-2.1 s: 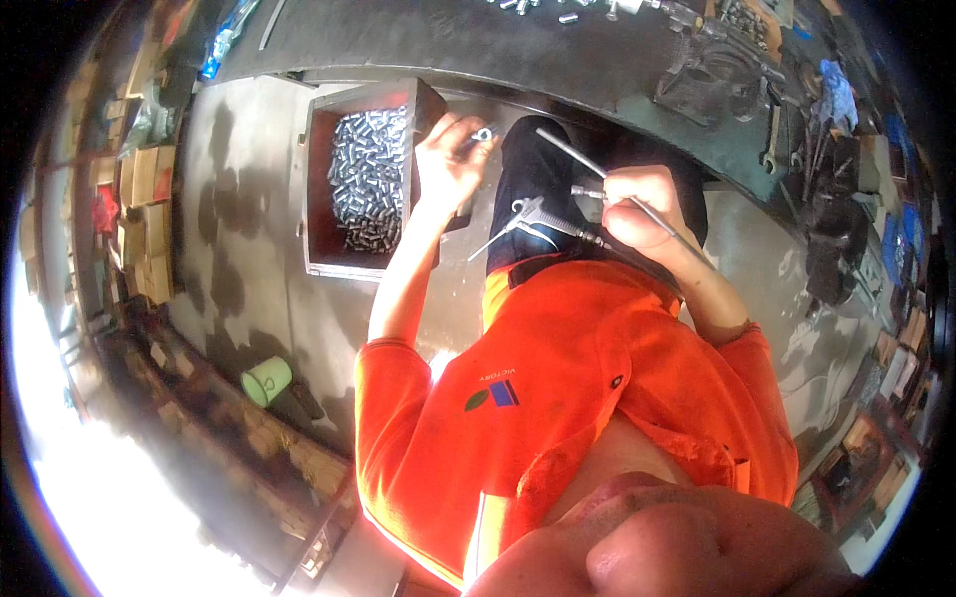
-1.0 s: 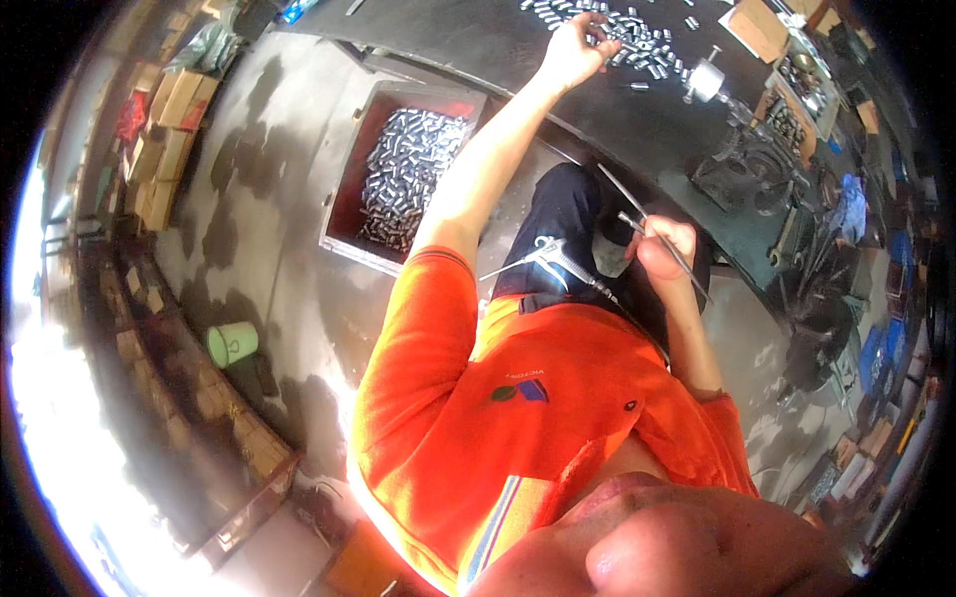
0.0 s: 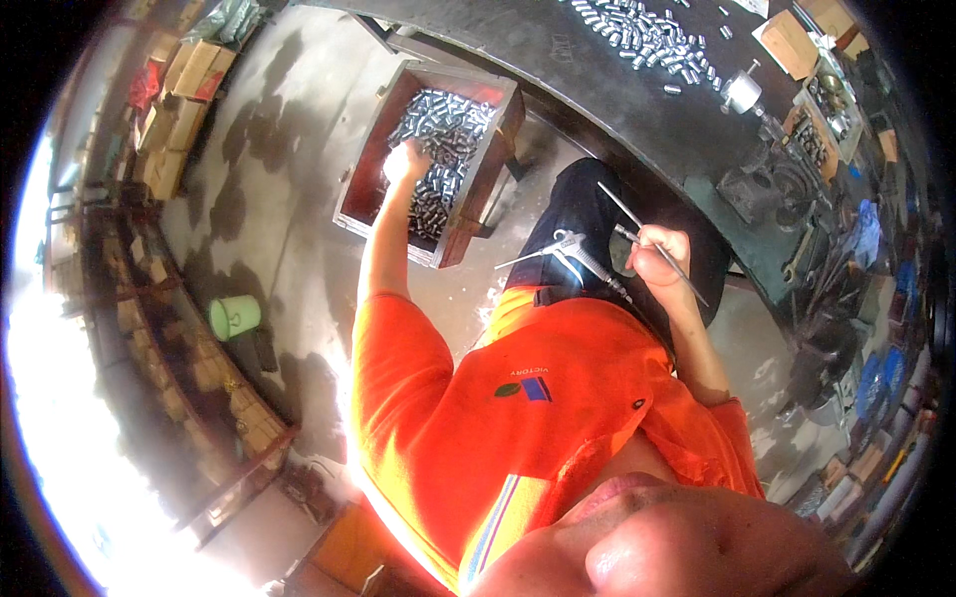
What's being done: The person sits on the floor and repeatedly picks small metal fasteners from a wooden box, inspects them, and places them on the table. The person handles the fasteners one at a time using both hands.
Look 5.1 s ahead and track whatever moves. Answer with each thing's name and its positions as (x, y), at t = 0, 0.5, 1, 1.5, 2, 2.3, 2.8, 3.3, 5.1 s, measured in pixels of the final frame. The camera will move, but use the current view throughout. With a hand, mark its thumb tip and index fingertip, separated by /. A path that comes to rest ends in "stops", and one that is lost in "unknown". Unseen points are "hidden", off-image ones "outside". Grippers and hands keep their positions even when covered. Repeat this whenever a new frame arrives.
long thin metal rod: (654, 243) (642, 242) (641, 247) (638, 241) (649, 272) (628, 236) (683, 242) (665, 242) (628, 251)
short metal plug gauge: (632, 236) (617, 236) (615, 235) (612, 232) (621, 270) (599, 225) (663, 235) (644, 237) (604, 238)
small silver fastener: hidden (509, 170) (586, 223) (593, 222) (567, 193) (580, 219) (637, 33) hidden hidden
left hand: (425, 154)/(415, 149) (491, 168)/(504, 161) (578, 205)/(588, 225) (597, 235)/(603, 220) (567, 198)/(574, 185) (593, 217)/(605, 200) (646, 47)/(640, 32) (408, 140)/(407, 131) (578, 213)/(581, 225)
right hand: (637, 253)/(648, 260) (625, 254)/(642, 259) (619, 257)/(639, 261) (613, 250)/(628, 259) (632, 289)/(650, 292) (603, 238)/(615, 243) (666, 251)/(675, 264) (650, 255)/(664, 265) (607, 260)/(627, 263)

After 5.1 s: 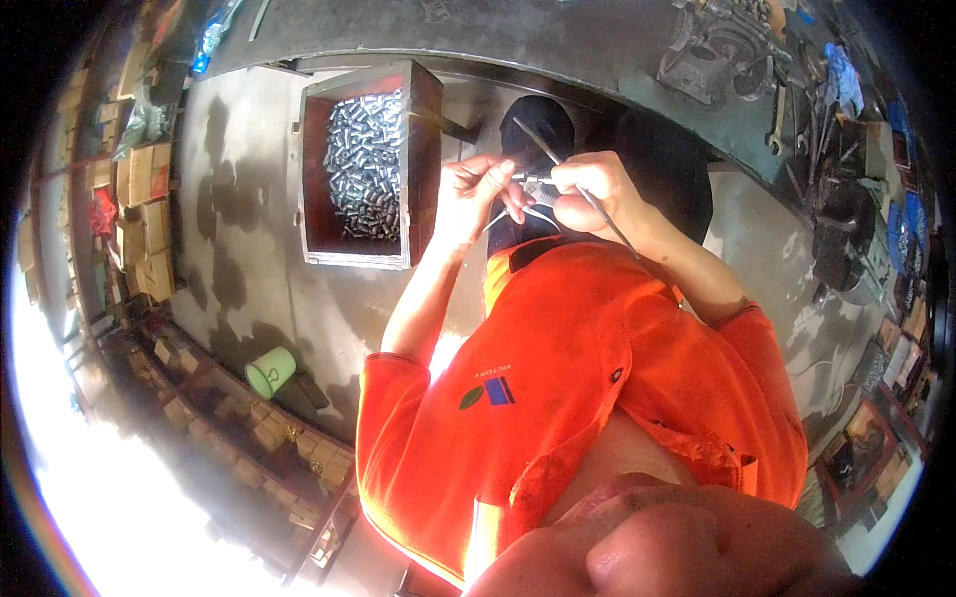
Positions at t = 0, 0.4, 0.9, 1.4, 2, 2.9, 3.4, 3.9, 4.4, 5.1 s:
long thin metal rod: (578, 185) (583, 175) (600, 203) (598, 168) (623, 158) (611, 165) (603, 170) (596, 176) (584, 177) (595, 205)
short metal plug gauge: (547, 181) (554, 175) (570, 211) (558, 165) (601, 161) (583, 167) (575, 172) (562, 174) (556, 173) (559, 211)
small silver fastener: (520, 178) (530, 170) (489, 154) (519, 130) hidden hidden hidden hidden hidden hidden
small silver fastener: hidden hidden hidden hidden hidden hidden (382, 147) (519, 171) (532, 167) (493, 161)
left hand: (509, 166)/(521, 176) (537, 176)/(539, 166) (494, 153)/(495, 142) (527, 138)/(526, 119) (465, 15)/(454, 15) (344, 152)/(340, 154) (364, 147)/(378, 135) (499, 154)/(520, 176) (539, 178)/(539, 161) (504, 156)/(504, 143)
right hand: (559, 203)/(581, 197) (548, 192)/(577, 193) (588, 227)/(612, 221) (571, 176)/(585, 181) (612, 179)/(633, 185) (596, 184)/(611, 189) (588, 191)/(603, 192) (573, 193)/(598, 193) (553, 189)/(580, 190) (572, 224)/(594, 221)

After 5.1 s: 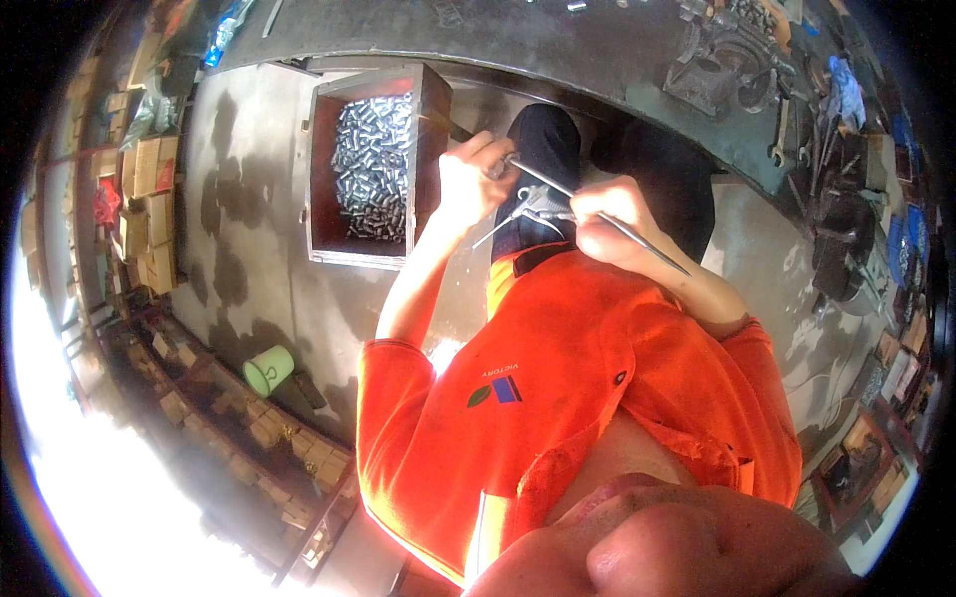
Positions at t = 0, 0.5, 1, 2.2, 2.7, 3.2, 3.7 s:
long thin metal rod: (600, 212) (617, 171) (619, 190) (612, 186) (610, 188) (609, 191) (600, 191)
short metal plug gauge: (565, 216) (603, 185) (592, 190) (585, 190) (583, 191) (580, 191) (566, 189)
small silver fastener: (500, 166) (476, 123) (524, 11) hidden hidden hidden hidden
small silver fastener: hidden hidden hidden hidden hidden (388, 147) (521, 183)
left hand: (512, 161)/(512, 148) (487, 125)/(482, 115) (532, 15)/(521, 3) (347, 162)/(342, 176) (362, 165)/(353, 173) (381, 148)/(390, 141) (502, 170)/(530, 182)
right hand: (578, 229)/(599, 227) (613, 203)/(634, 207) (604, 208)/(623, 208) (600, 209)/(614, 207) (598, 213)/(614, 211) (595, 208)/(612, 209) (580, 210)/(604, 207)

